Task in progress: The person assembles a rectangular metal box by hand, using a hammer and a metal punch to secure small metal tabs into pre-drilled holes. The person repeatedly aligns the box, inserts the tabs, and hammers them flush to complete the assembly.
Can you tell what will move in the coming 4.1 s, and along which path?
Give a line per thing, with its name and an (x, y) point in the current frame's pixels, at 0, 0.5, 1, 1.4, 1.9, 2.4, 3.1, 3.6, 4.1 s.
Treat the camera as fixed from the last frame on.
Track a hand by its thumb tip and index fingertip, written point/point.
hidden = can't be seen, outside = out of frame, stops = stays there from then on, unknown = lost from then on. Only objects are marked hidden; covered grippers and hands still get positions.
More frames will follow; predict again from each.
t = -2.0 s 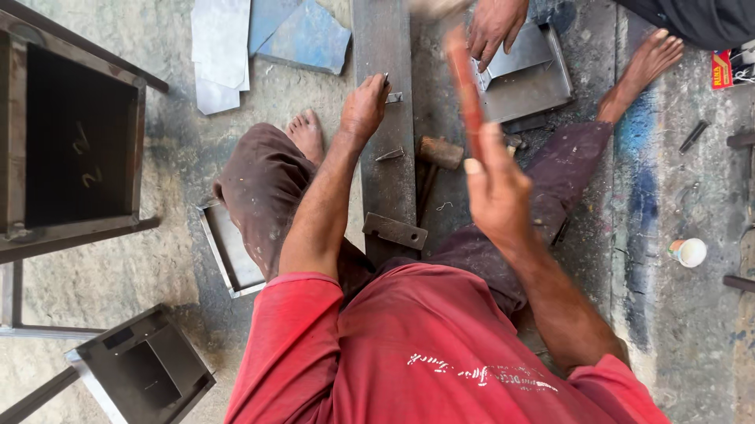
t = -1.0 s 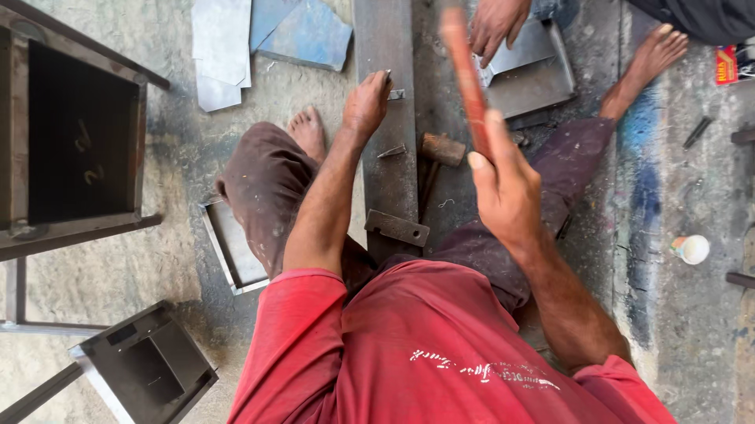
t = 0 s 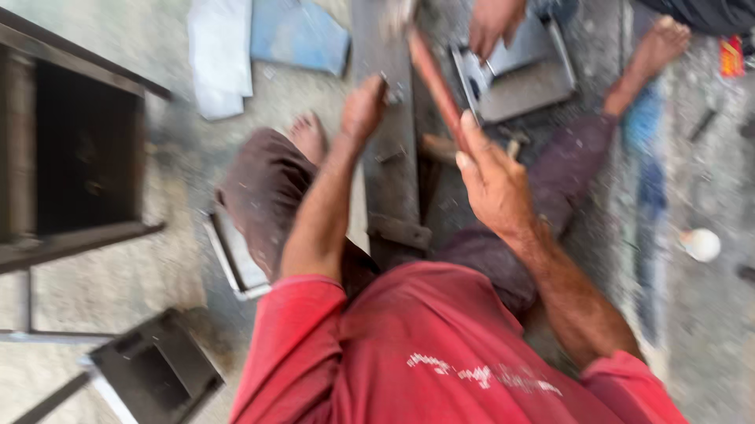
ball-peen hammer with red handle: (434, 82) (430, 102) (431, 93) (432, 99) (437, 95) (426, 102) (452, 162) (421, 164) (426, 165)
thin metal punch: (382, 80) (383, 80) (382, 82) (381, 82) (383, 84) (384, 83) (341, 120) (349, 144) (349, 144)
small bent metal tab: (393, 97) (393, 97) (393, 97) (393, 97) (393, 97) (393, 97) (369, 113) (379, 139) (376, 136)
left hand: (387, 85)/(381, 84) (388, 87)/(381, 85) (386, 86)/(380, 84) (386, 87)/(381, 85) (388, 89)/(379, 89) (389, 89)/(383, 87) (334, 107)/(345, 110) (347, 129)/(351, 137) (352, 133)/(353, 140)
right hand: (460, 160)/(468, 117) (456, 163)/(459, 125) (455, 163)/(461, 123) (452, 168)/(456, 129) (462, 170)/(466, 134) (451, 162)/(452, 126) (465, 209)/(471, 180) (437, 202)/(440, 174) (443, 206)/(446, 179)

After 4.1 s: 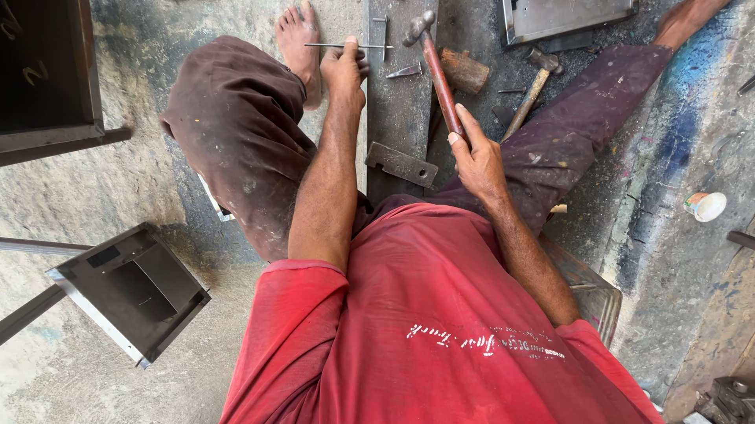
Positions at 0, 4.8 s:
ball-peen hammer with red handle: (440, 85) (433, 155)
right hand: (452, 137)/(460, 104) (448, 191)/(445, 171)

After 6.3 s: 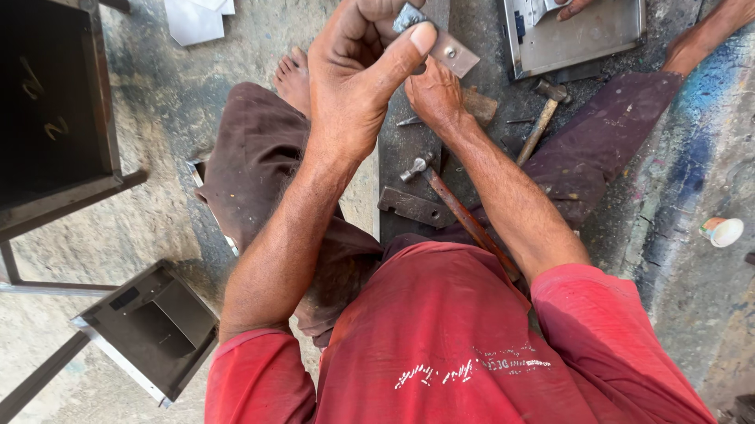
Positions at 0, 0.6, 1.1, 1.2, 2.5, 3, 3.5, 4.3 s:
small bent metal tab: (439, 41) (448, 55) (444, 48) (440, 44) (301, 46) (312, 43) (302, 51) (305, 55)
left hand: (418, 41)/(408, 35) (431, 37)/(428, 40) (434, 30)/(429, 34) (423, 28)/(412, 33) (299, 24)/(285, 14) (309, 26)/(299, 14) (296, 36)/(287, 26) (300, 39)/(290, 28)

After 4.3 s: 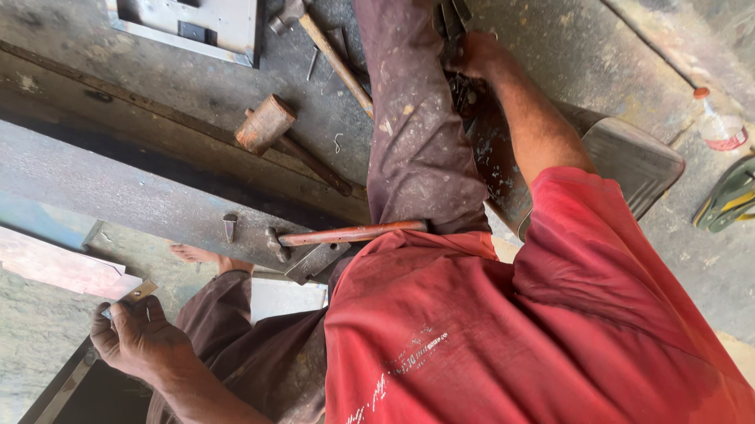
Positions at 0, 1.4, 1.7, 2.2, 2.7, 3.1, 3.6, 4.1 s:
small bent metal tab: (132, 297) (98, 282) (55, 359) (54, 395) (57, 379) (60, 363) (73, 339) (77, 320)
steel pin tool with thick holder: hidden (216, 203) (204, 181) hidden hidden hidden hidden (211, 173)
left hand: (112, 306)/(104, 304) (83, 306)/(94, 303) (53, 375)/(48, 366) (62, 399)/(39, 403) (52, 390)/(29, 376) (39, 372)/(66, 362) (57, 351)/(76, 338) (69, 338)/(79, 324)
right hand: (444, 64)/(451, 55) (197, 188)/(201, 187) (172, 169)/(179, 164) (174, 180)/(173, 167) (178, 189)/(167, 171) (190, 177)/(166, 162) (184, 178)/(182, 161) (181, 169)/(180, 150)

